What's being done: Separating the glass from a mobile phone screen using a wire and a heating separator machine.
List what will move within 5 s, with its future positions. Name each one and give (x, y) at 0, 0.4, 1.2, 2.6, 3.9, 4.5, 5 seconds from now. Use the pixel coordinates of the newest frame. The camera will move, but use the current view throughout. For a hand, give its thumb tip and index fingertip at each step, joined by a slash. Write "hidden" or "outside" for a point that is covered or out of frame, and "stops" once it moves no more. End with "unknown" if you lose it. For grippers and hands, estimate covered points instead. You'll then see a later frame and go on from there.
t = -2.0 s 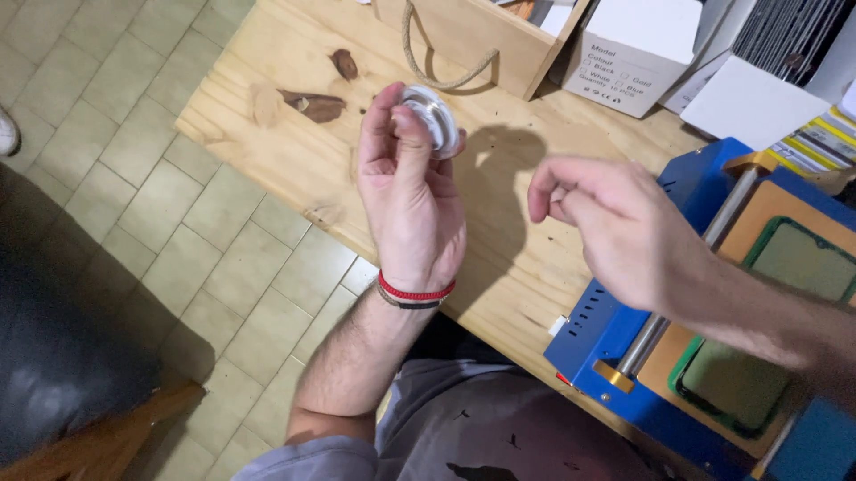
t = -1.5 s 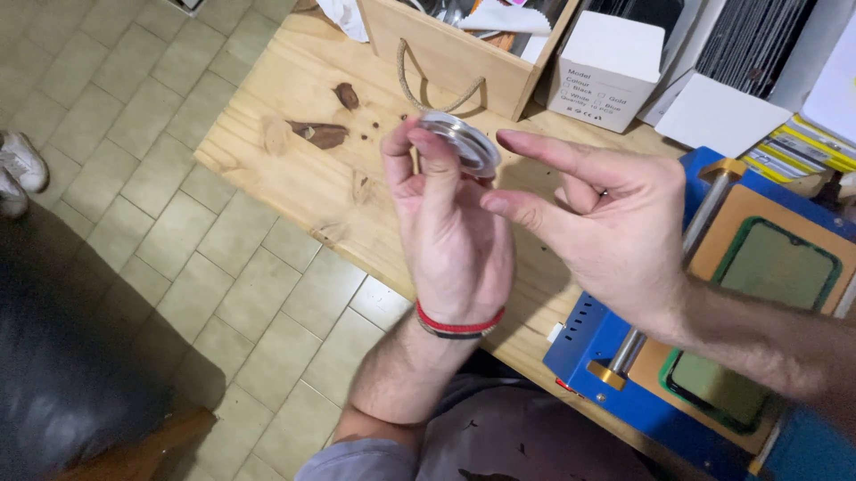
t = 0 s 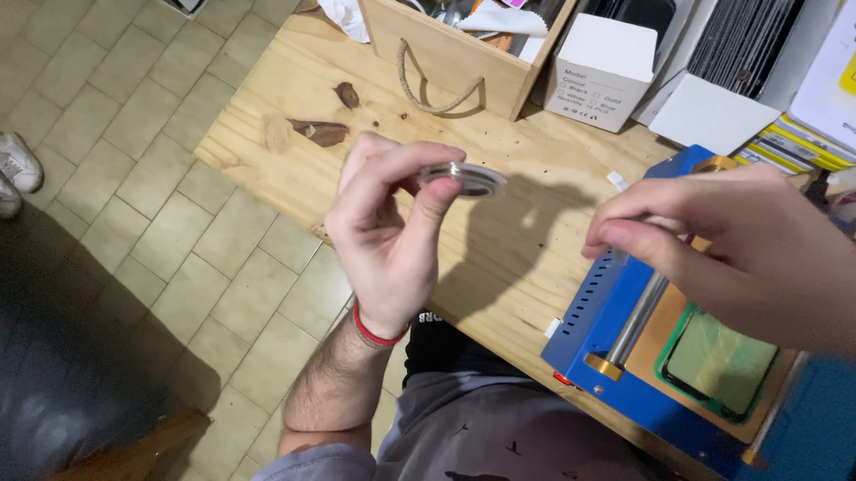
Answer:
small clear wire spool: (463, 179) (469, 172) (458, 183) (464, 194) (445, 208) (419, 208) (419, 208)
short metal rod: (665, 226) (523, 242) (549, 280) hidden (505, 215) (480, 211) (480, 211)
left hand: (453, 176)/(452, 157) (452, 173)/(449, 125) (435, 163)/(454, 149) (437, 180)/(452, 154) (444, 188)/(444, 183) (201, 242)/(184, 250) (380, 352)/(383, 347)
right hand: (607, 224)/(588, 244) (514, 230)/(501, 236) (544, 260)/(534, 268) (565, 206)/(567, 243) (486, 214)/(507, 197) unknown

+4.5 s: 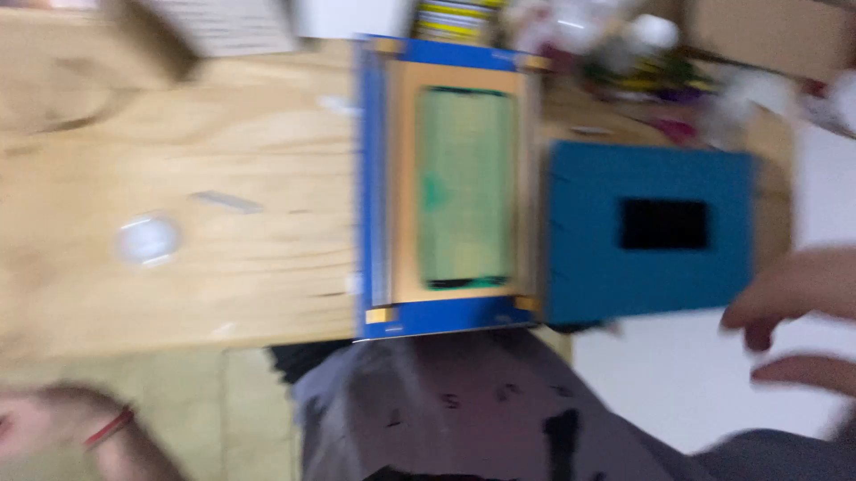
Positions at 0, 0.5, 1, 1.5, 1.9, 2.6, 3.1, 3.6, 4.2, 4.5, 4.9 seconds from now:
yellow and black pry tool: hidden hidden hidden hidden hidden hidden hidden hidden hidden (809, 180) (657, 258)
left hand: outside (307, 357)/(309, 350) (443, 327)/(402, 308) (439, 361)/(379, 325) (379, 304)/(337, 300) (381, 288)/(343, 300) (377, 283)/(342, 293) (377, 283)/(346, 296) (379, 286)/(345, 303) (381, 288)/(349, 297) (378, 286)/(347, 294)

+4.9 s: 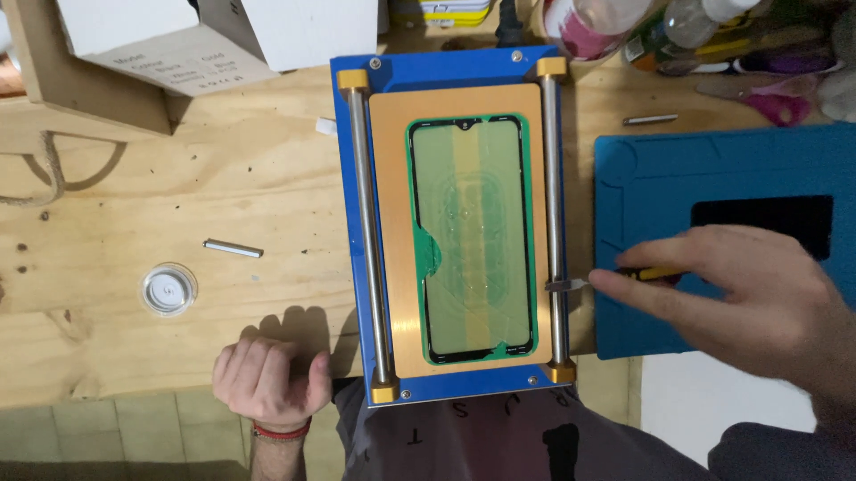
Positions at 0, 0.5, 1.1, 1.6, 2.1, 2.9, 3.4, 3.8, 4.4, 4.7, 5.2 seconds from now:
yellow and black pry tool: (642, 275) (622, 289) (616, 287) (626, 320) (611, 329) (586, 313) (577, 302) (580, 309) (603, 314) (594, 308) (581, 290)
black-edged phone screen glass: (472, 239) (472, 239) (472, 239) (472, 239) (472, 239) (472, 239) (472, 239) (472, 239) (475, 232) (473, 232) (480, 260)
left hand: (321, 355)/(296, 360) (324, 356)/(302, 363) (323, 356)/(301, 364) (323, 355)/(300, 362) (325, 355)/(300, 363) (324, 355)/(299, 363) (326, 356)/(300, 361) (325, 353)/(301, 362) (313, 383)/(305, 379) (496, 404)/(458, 359) (489, 380)/(491, 359)
right hand: (619, 303)/(615, 261) (640, 319)/(591, 293) (620, 316)/(593, 284) (636, 354)/(603, 308) (617, 360)/(583, 331) (609, 337)/(605, 310) (601, 327)/(598, 299) (613, 331)/(600, 303) (636, 338)/(621, 302) (629, 331)/(616, 304) (612, 314)/(607, 292)

